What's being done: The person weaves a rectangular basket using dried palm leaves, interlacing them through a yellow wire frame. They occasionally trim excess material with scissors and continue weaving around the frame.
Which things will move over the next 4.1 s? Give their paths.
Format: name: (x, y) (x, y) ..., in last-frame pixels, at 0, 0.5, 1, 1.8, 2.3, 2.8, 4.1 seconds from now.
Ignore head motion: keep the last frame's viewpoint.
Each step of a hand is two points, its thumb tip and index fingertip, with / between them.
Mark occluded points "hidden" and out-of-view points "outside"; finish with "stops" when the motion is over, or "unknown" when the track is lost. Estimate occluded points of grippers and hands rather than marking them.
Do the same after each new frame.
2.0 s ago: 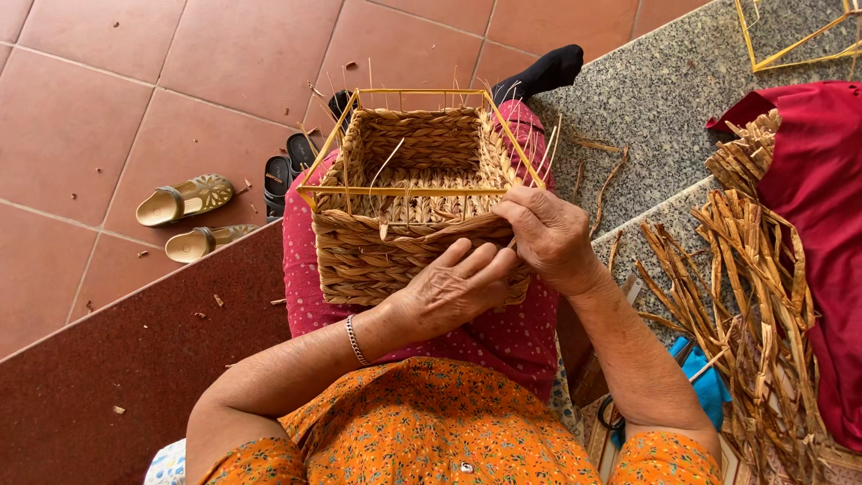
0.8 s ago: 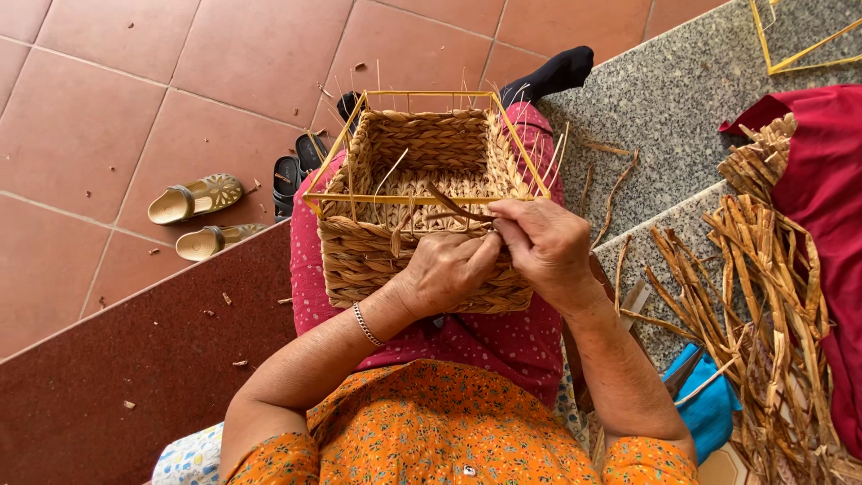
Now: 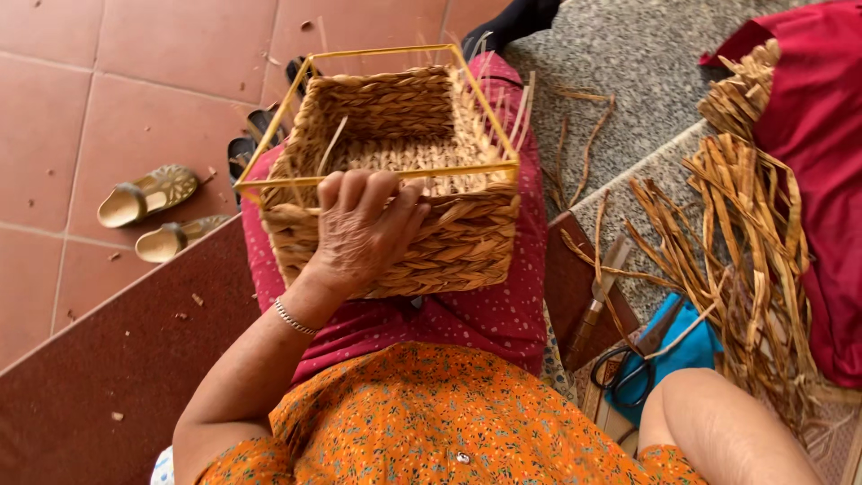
woven basket with yellow wire frame: (388, 178) (405, 173) (416, 165) (427, 165) (410, 163) (392, 176) (400, 175)
long dried palm leaf strand: hidden hidden hidden (652, 196) (416, 272) (414, 224) (369, 208)
left hand: (418, 203)/(420, 186) (426, 197)/(413, 191) (425, 200)/(410, 196) (423, 203)/(419, 179) (377, 253)/(397, 238) (170, 229)/(147, 217) (398, 262)/(397, 239)
right hand: (617, 277)/(623, 257) (696, 316)/(706, 297) (713, 275)/(715, 257) (652, 205)/(659, 208) (450, 276)/(453, 261) (472, 193)/(479, 189) (475, 183)/(460, 177)

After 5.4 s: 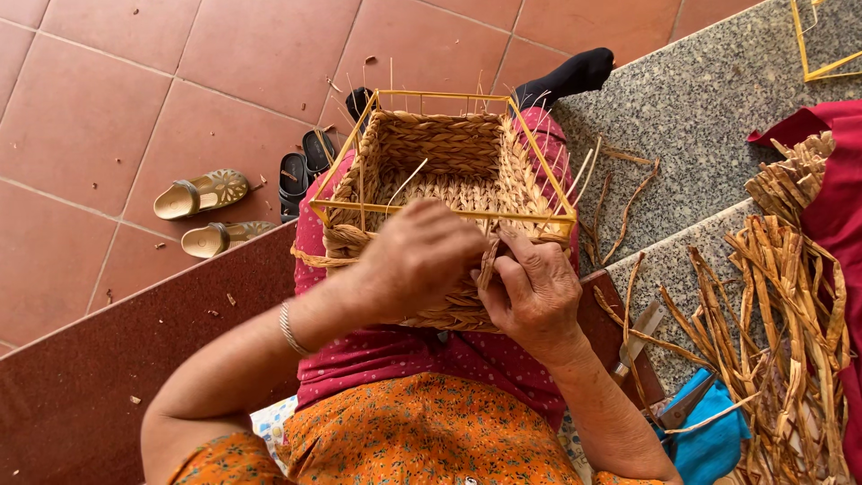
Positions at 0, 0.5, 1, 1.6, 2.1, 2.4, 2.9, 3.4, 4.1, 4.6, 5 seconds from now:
woven basket with yellow wire frame: (442, 209) (435, 219) (438, 221) (430, 221) (432, 221) (436, 220) (440, 215) (438, 225) (437, 230) stops
long dried palm leaf strand: (357, 242) (405, 258) (403, 258) (400, 257) (396, 256) (392, 255) (323, 266) (332, 258) (378, 235) (431, 241) (412, 231)
left hand: (469, 243)/(482, 232) (486, 234)/(510, 235) (432, 180)/(419, 174) (457, 226)/(463, 228) (448, 201)/(436, 230) (459, 199)/(433, 223) (450, 264)/(459, 236) (440, 256)/(453, 240) (452, 207)/(453, 193) (460, 230)/(473, 223) (471, 221)/(468, 237)
right hand: (481, 265)/(501, 260) (479, 274)/(504, 272) (502, 253)/(510, 238) (510, 246)/(516, 225) (503, 245)/(505, 237) (470, 237)/(461, 216) (523, 261)/(536, 243) (543, 244)/(560, 249) stops

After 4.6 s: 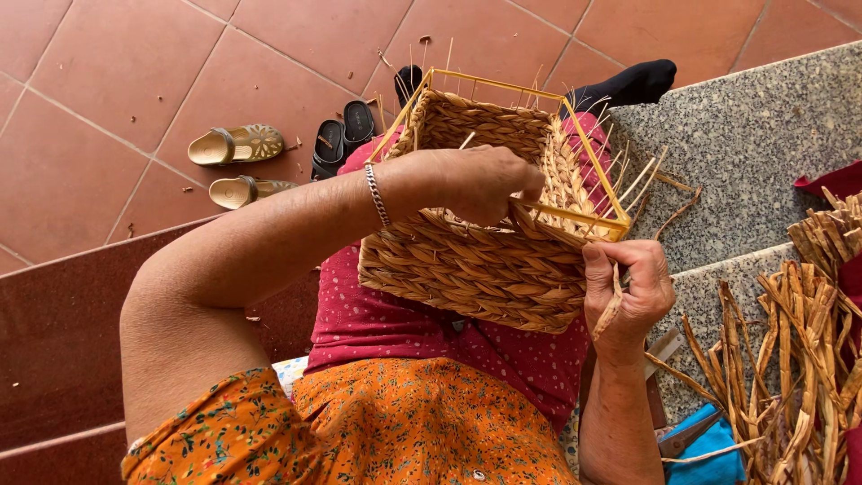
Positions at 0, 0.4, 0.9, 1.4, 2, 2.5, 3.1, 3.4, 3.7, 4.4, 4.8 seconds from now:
woven basket with yellow wire frame: (482, 209) (486, 211) (478, 214) (466, 207) (463, 203) (455, 206) (460, 200) (460, 204) (471, 203) (480, 212) (481, 206)
long dried palm leaf strand: (471, 222) (459, 208) (448, 210) (437, 215) (429, 227) (431, 221) (468, 302) (480, 299) (476, 296) (493, 313) (490, 300)
left hand: (504, 216)/(518, 212) (522, 208)/(513, 224) (511, 206)/(514, 220) (535, 198)/(503, 212) (522, 200)/(506, 211) (509, 167)/(503, 163) (454, 323)/(447, 315) (471, 333)/(454, 319) (472, 322)/(457, 310) (490, 321)/(495, 252) (483, 313)/(499, 276)
right hand: (587, 244)/(602, 251) (583, 245)/(600, 252) (574, 255)/(591, 257) (470, 241)/(477, 228) (462, 237)/(476, 235) (488, 215)/(505, 200) (496, 209)/(499, 188) (507, 205)/(497, 188) (509, 215)/(490, 189) (499, 221)/(481, 217) (499, 230)/(497, 223)

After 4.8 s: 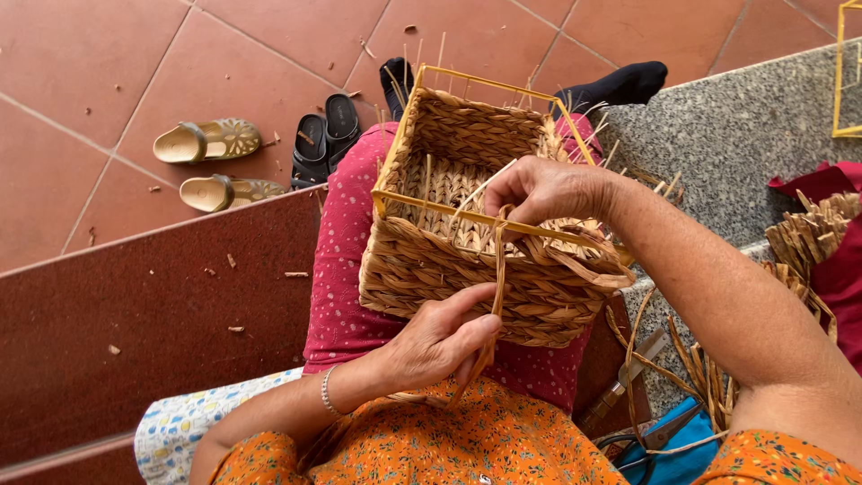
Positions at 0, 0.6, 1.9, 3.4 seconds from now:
long dried palm leaf strand: (497, 310) (544, 116) (562, 163) (547, 248)
left hand: (494, 326)/(506, 287) (523, 296)/(515, 246) (520, 241)/(530, 229) (525, 248)/(536, 249)
right hand: (505, 239)/(502, 231) (556, 119)/(544, 121) (621, 126)/(624, 110) (556, 263)/(559, 243)

